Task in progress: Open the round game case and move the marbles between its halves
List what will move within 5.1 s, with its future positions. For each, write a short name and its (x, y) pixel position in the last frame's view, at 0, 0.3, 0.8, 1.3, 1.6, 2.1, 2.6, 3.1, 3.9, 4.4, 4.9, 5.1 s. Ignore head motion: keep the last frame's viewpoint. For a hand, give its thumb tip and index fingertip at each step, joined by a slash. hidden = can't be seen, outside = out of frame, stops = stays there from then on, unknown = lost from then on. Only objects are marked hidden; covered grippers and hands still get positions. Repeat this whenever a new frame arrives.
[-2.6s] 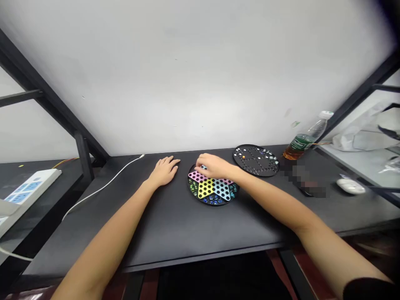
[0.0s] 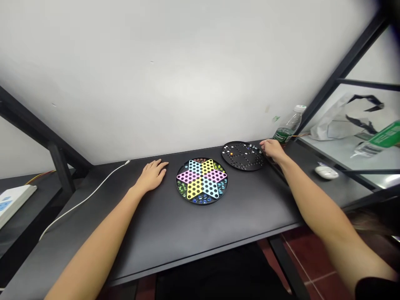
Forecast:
right hand: (263, 145)/(259, 146) (258, 151)/(261, 151) (260, 141)/(262, 143) (262, 137)/(261, 143) (253, 150)/(256, 148) (256, 139)/(259, 141) (251, 141)/(256, 144) (249, 150)/(252, 152) (255, 137)/(258, 137) (250, 139)/(252, 145) (246, 145)/(252, 145) (244, 144)/(247, 147)

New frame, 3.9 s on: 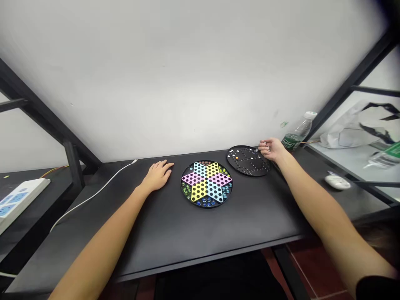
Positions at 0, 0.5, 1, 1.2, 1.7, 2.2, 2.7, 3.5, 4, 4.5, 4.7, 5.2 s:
handful of white marbles: (266, 148) hidden hidden hidden (241, 148) hidden hidden hidden hidden (190, 160) stops
right hand: (262, 142)/(265, 142) (256, 143)/(259, 150) (252, 149)/(259, 150) (250, 148)/(253, 151) (234, 141)/(239, 145) (187, 170)/(190, 172) (183, 177)/(187, 172) (183, 166)/(180, 166) (180, 173)/(180, 175) (192, 171)/(189, 170) (197, 176)/(191, 172) (192, 178)/(186, 174)

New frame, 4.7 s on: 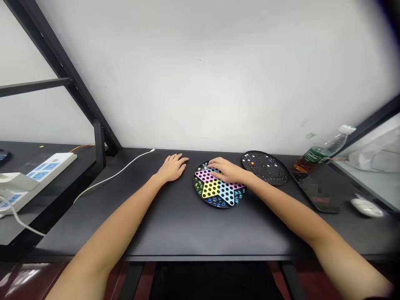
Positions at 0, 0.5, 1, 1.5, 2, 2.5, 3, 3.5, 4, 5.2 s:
round Chinese checkers base with colorful star: (219, 184) (219, 185) (218, 184) (215, 174) (215, 174) (215, 174) (215, 174) (215, 174) (215, 174) hidden
round game lid, black inside with patterned white top: (264, 167) (264, 167) (264, 167) (264, 167) (264, 167) (265, 170) (264, 169) (259, 170) (258, 167) (215, 172)
right hand: (211, 174)/(206, 169) (206, 174)/(200, 170) (207, 175)/(201, 168) (205, 164)/(202, 157) (256, 166)/(256, 163) (250, 166)/(249, 165) (240, 163)/(240, 163) (270, 162)/(272, 159) (275, 151)/(274, 153) (211, 199)/(208, 176)

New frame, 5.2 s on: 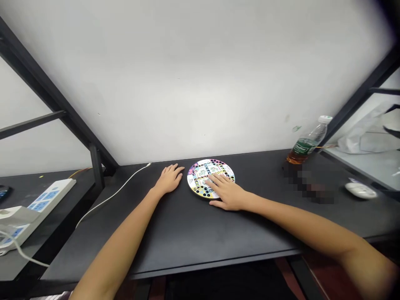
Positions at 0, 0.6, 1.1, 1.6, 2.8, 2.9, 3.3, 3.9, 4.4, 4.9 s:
right hand: (209, 205)/(204, 182) (206, 190)/(202, 177) (228, 166)/(230, 157) (228, 166)/(230, 157) unknown

